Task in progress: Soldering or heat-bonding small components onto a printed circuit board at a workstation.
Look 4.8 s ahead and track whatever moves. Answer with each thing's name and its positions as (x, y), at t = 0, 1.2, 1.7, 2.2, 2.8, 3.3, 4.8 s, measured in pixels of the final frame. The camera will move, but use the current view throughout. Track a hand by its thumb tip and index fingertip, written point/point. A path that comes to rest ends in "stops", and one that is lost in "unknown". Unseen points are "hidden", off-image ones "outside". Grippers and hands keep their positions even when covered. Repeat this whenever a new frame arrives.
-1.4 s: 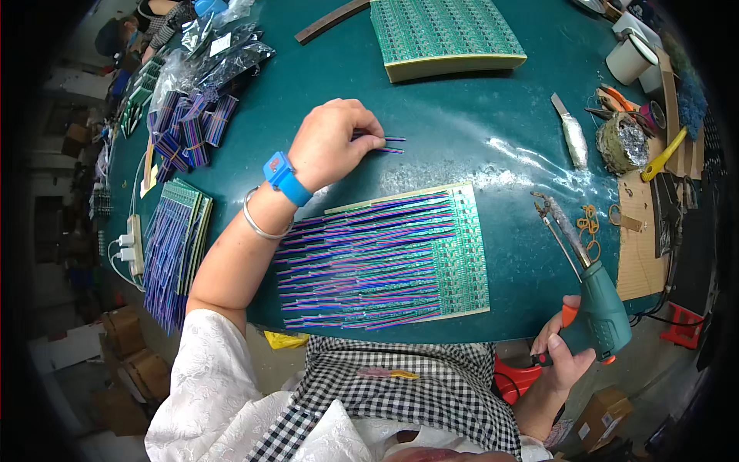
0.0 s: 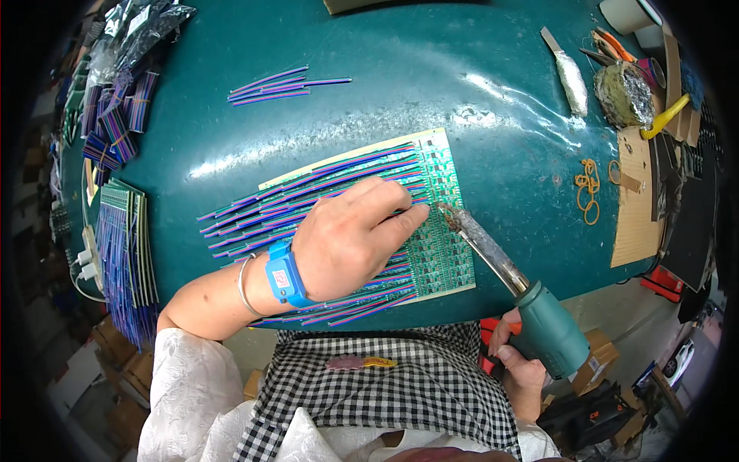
green soldering gun: (540, 314) (547, 310) (557, 312) (544, 311) (551, 312) (564, 308) (625, 289)
blue-purple ribbon wire: (314, 82) (314, 82) (314, 82) (314, 82) (314, 82) (314, 82) (390, 99)
left hand: (386, 230)/(418, 212) (391, 234)/(417, 210) (390, 239)/(420, 211) (389, 237)/(419, 212) (392, 240)/(419, 214) (390, 241)/(419, 214) (362, 112)/(374, 97)
right hand: (494, 350)/(499, 323) (497, 349)/(509, 325) (509, 348)/(519, 321) (496, 350)/(508, 325) (504, 351)/(513, 324) (513, 349)/(522, 313) (576, 327)/(591, 270)

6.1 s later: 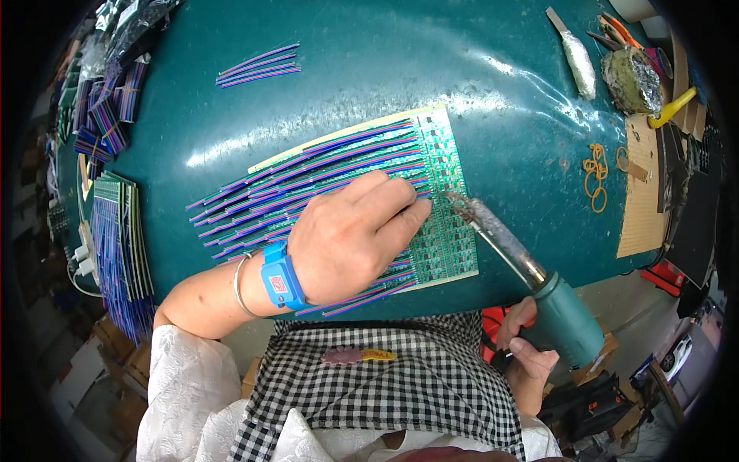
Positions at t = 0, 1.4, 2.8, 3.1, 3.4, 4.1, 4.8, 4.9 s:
green soldering gun: (559, 305) (549, 310) (561, 309) (568, 308) (578, 303) (577, 304) (570, 308) (570, 308)
blue-purple ribbon wire: (261, 77) (261, 77) (261, 77) (261, 77) (261, 77) (289, 74) (294, 64) (304, 74)
left hand: (390, 229)/(418, 207) (389, 233)/(420, 207) (389, 240)/(423, 207) (392, 241)/(423, 208) (368, 251)/(397, 225) (280, 76)/(274, 69) (288, 77)/(288, 70) (312, 111)/(322, 106)
right hand: (508, 343)/(517, 314) (502, 343)/(510, 309) (510, 349)/(521, 311) (517, 351)/(526, 296) (528, 347)/(538, 290) (528, 345)/(540, 294) (520, 350)/(531, 296) (521, 350)/(532, 297)

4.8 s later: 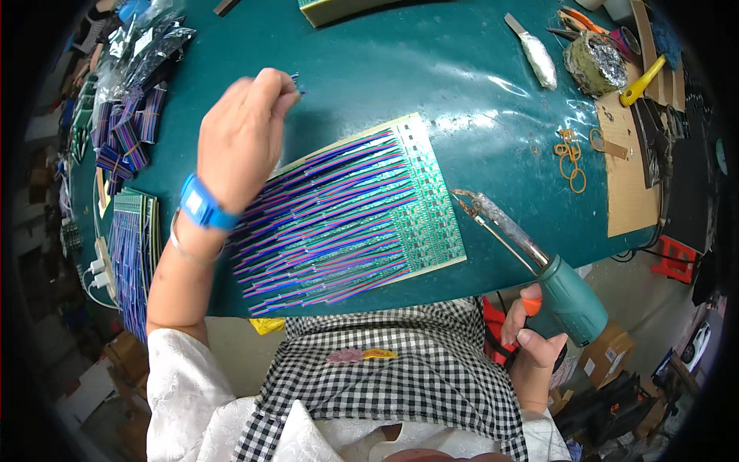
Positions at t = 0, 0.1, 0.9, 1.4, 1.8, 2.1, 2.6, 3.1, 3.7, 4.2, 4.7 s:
green soldering gun: (565, 289) (565, 289) (542, 303) (540, 300) (562, 289) (589, 277) (670, 194) (606, 273) (554, 300) (537, 297) (550, 298)
blue-purple ribbon wire: (297, 89) (305, 97) (407, 200) stops
left hand: (293, 100)/(293, 95) (313, 125)/(320, 120) (377, 224)/(402, 205) (382, 236)/(414, 203) (383, 237)/(413, 203) (384, 235)/(412, 203) (387, 222)/(409, 194) (394, 206)/(401, 193) (386, 232)/(411, 210) (389, 235)/(413, 210) (391, 237)/(413, 211)
right hand: (520, 335)/(525, 282) (521, 335)/(527, 283) (497, 343)/(503, 303) (495, 338)/(502, 303) (511, 336)/(519, 288) (539, 320)/(548, 269) (627, 206)/(638, 172) (556, 322)/(564, 263) (512, 349)/(516, 300) (498, 341)/(502, 313) (508, 341)/(514, 296)

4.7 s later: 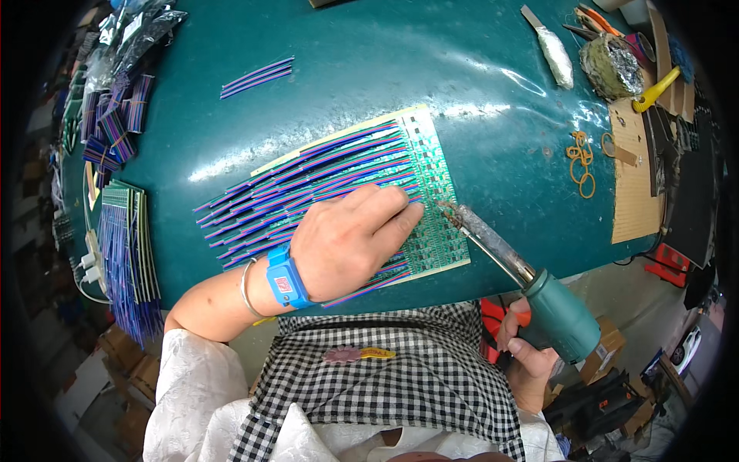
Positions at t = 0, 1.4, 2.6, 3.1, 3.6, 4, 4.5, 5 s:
green soldering gun: (551, 303) (540, 308) (558, 309) (577, 303) (571, 290) (570, 292) (559, 316) (545, 314)
blue-purple ribbon wire: (256, 79) (256, 79) (256, 79) (256, 79) (290, 86) (308, 80) (417, 212) (415, 211)
left hand: (390, 237)/(414, 209) (389, 235)/(417, 211) (389, 240)/(416, 212) (346, 228)/(355, 216) (280, 87)/(275, 85) (300, 87)/(303, 78) (388, 240)/(418, 220) (388, 244)/(414, 220)
right hand: (506, 345)/(515, 299) (496, 341)/(503, 329) (508, 348)/(517, 300) (528, 343)/(540, 289) (522, 334)/(537, 285) (521, 335)/(532, 283) (511, 358)/(521, 307) (500, 350)/(506, 325)

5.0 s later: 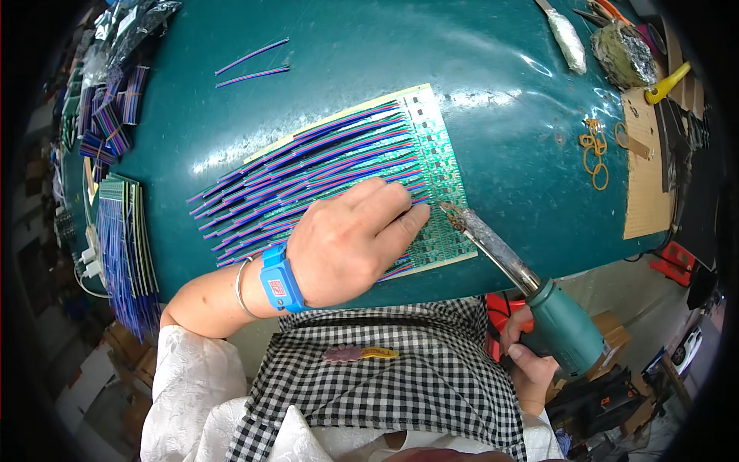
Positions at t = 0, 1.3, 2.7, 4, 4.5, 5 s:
green soldering gun: (554, 312) (562, 313) (559, 313) (569, 311) (561, 311) (571, 309)
right hand: (506, 349)/(513, 323) (510, 344)/(517, 330) (510, 348)/(518, 325) (516, 353)/(526, 302) (511, 352)/(523, 303) (523, 350)/(534, 297)

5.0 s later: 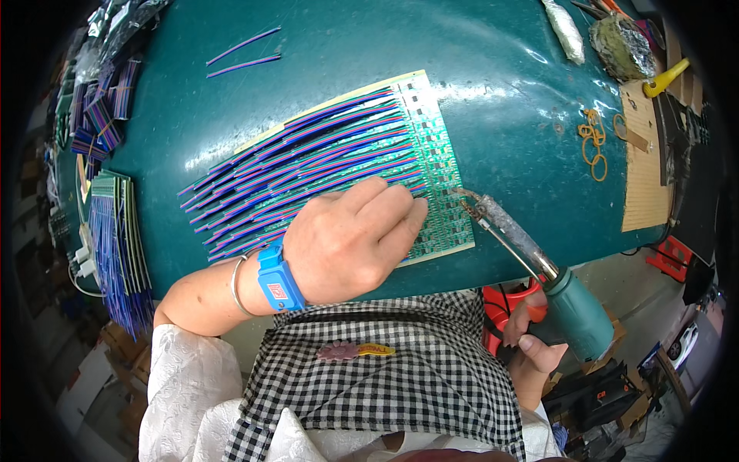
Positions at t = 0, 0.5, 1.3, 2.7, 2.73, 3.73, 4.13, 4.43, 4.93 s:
green soldering gun: (572, 303) (699, 257) (647, 261) (550, 309) (554, 308) (562, 310) (550, 313) (564, 311) (552, 313)
blue-purple ribbon wire: (244, 65) (244, 65) (278, 58) (421, 201) (422, 201) (425, 202) stops
left hand: (388, 234)/(421, 202) (387, 225)/(414, 211) (263, 58)/(255, 54) (388, 237)/(422, 212) (388, 237)/(422, 212) (393, 248)/(426, 211) stops
right hand: (523, 343)/(533, 289) (657, 262)/(671, 210) (587, 296)/(615, 239) (504, 345)/(515, 320) (505, 347)/(517, 319) (515, 349)/(527, 298) (506, 344)/(511, 327) (515, 350)/(526, 303) (507, 344)/(512, 335)

